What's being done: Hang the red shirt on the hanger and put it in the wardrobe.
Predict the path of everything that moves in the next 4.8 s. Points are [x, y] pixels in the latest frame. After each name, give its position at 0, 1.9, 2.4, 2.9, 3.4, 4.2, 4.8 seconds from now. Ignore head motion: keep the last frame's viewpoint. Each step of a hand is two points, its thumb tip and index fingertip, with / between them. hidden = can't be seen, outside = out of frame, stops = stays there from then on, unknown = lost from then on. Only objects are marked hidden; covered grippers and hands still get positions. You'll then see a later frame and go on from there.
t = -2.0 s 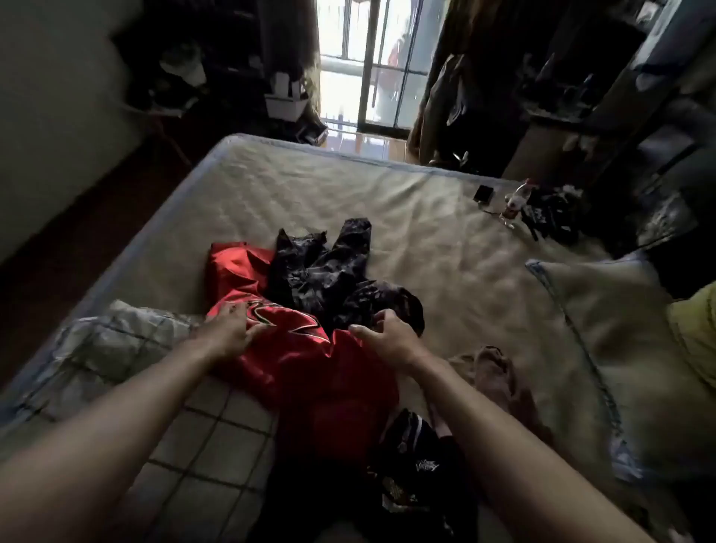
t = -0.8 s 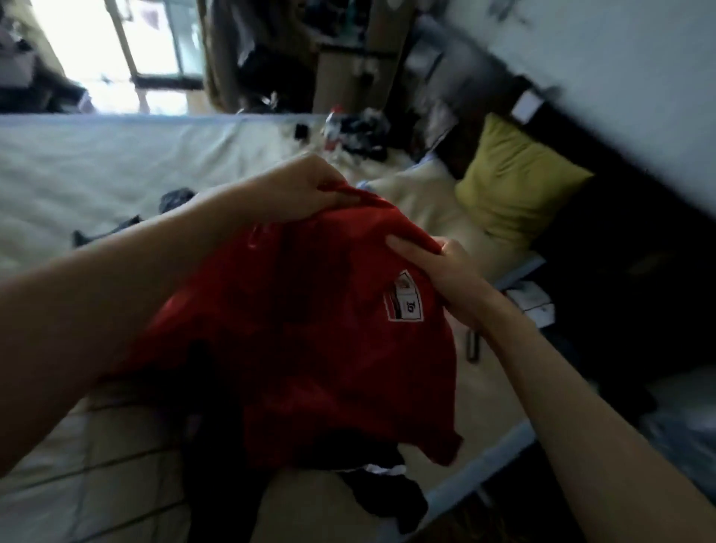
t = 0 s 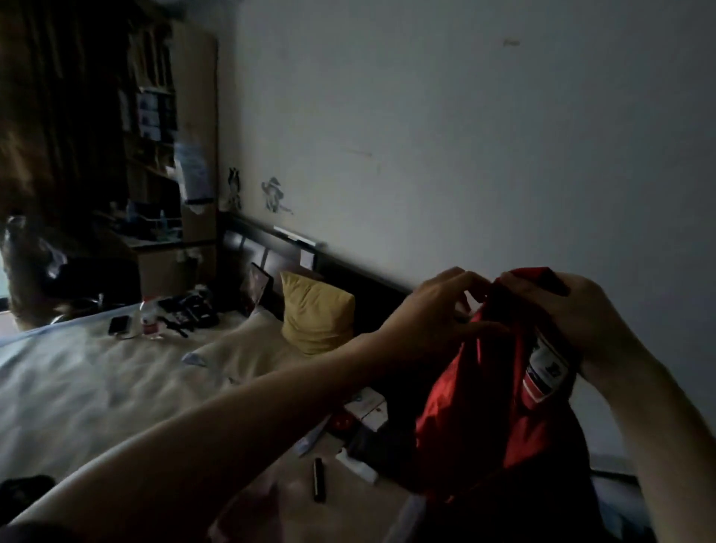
red satin shirt: [509, 414] outside outside outside outside outside outside
left hand: [500, 328]/[490, 294] outside unknown

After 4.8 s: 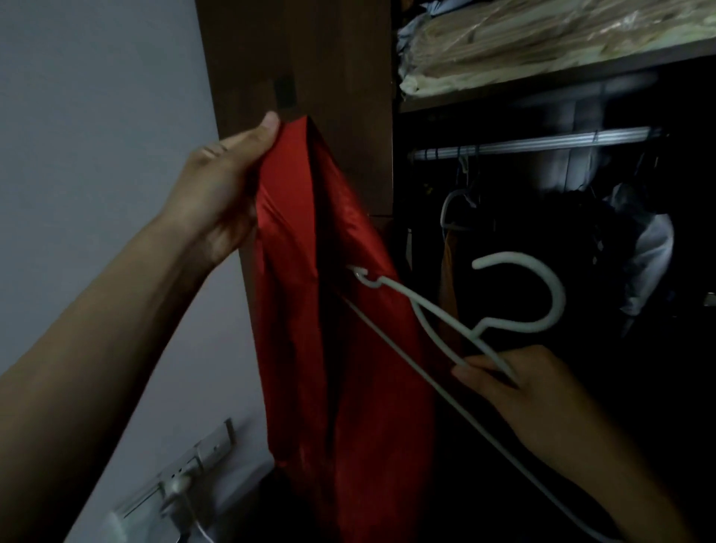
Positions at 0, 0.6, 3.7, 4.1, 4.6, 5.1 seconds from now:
red satin shirt: [341, 336] [328, 379] [354, 415] [334, 408] [313, 395] [298, 418]
thin white plastic hanger: [453, 353] [459, 341] [399, 292] [367, 243] [363, 235] [366, 251]
left hand: [275, 125]/[299, 139] [398, 256]/[387, 277] [350, 285]/[303, 311] [349, 262]/[318, 291] [309, 223]/[271, 256] [313, 237]/[283, 265]
right hand: [454, 365]/[451, 377] [430, 357]/[425, 361] [427, 298]/[417, 279] [377, 370]/[359, 279] [457, 381]/[421, 367] [365, 327]/[367, 320]

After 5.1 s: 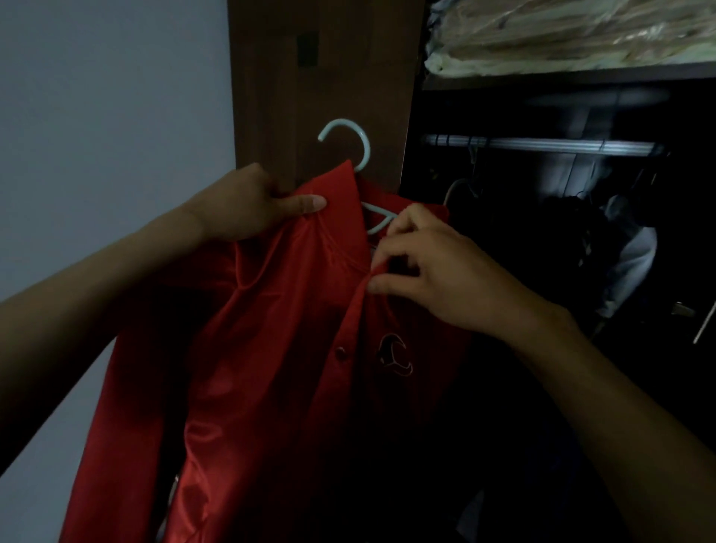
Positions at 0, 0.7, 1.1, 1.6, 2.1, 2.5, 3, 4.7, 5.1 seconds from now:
red satin shirt: [291, 364] [282, 355] [287, 349] [291, 343] [298, 346] [307, 356] [304, 355] [526, 384] [501, 264]
thin white plastic hanger: [375, 216] [364, 218] [364, 221] [376, 217] [390, 219] [399, 223] [386, 250] [613, 290] [534, 181]
left hand: [324, 197]/[291, 221] [314, 192]/[292, 222] [318, 194]/[299, 216] [321, 185]/[300, 219] [331, 186]/[302, 223] [332, 193]/[301, 234] [291, 184]/[286, 226] [480, 192]/[478, 202] [465, 193]/[462, 205]
right hand: [365, 287]/[368, 281] [367, 291]/[370, 288] [362, 290]/[365, 283] [373, 279]/[384, 277] [378, 279]/[392, 276] [382, 295]/[391, 281] [437, 162]/[445, 206] [575, 254]/[552, 262] [507, 179]/[502, 187]

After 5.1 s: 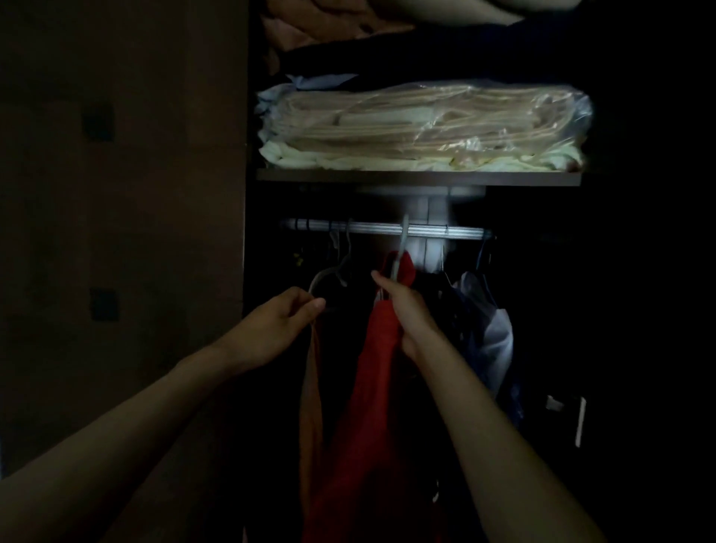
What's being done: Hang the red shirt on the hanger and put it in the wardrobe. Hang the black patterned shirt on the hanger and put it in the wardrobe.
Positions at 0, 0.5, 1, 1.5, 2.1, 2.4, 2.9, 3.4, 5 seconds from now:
red satin shirt: [369, 420] [381, 386] [372, 350] [399, 506] hidden hidden hidden hidden hidden
thin white plastic hanger: [394, 278] [402, 306] [393, 257] [398, 250] hidden hidden hidden hidden hidden
left hand: [322, 299]/[321, 311] [318, 315]/[320, 321] [286, 323]/[290, 326] [99, 426]/[98, 451] unknown
right hand: [367, 275]/[364, 281] [385, 323]/[379, 326] [378, 264]/[374, 266] [323, 304]/[337, 299] unknown

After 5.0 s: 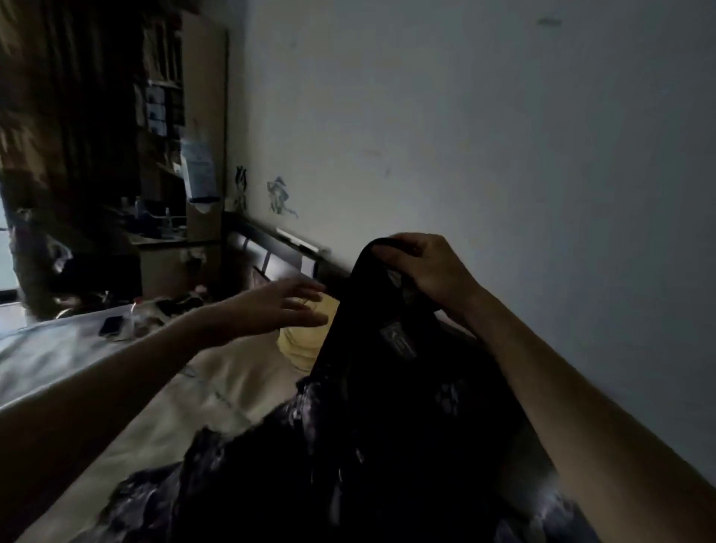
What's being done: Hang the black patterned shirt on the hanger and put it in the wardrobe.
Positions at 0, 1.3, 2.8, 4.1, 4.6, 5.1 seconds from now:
black patterned shirt: [375, 425] outside outside hidden hidden hidden
left hand: [341, 329]/[341, 301] [701, 432]/[702, 445] outside unknown
right hand: [374, 249]/[368, 253] outside outside unknown

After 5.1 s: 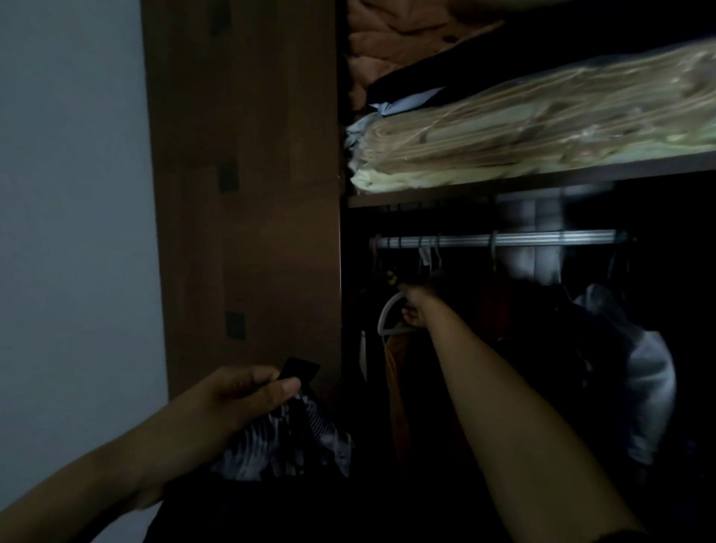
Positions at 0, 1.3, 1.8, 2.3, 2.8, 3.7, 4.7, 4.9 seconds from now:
black patterned shirt: [280, 476] outside outside hidden hidden hidden hidden hidden
wide white plastic hanger: [408, 305] [505, 530] outside outside hidden outside outside outside
left hand: [293, 372]/[298, 395] [230, 391]/[247, 407] unknown
right hand: [394, 282]/[400, 295] [457, 500]/outside outside outside unknown

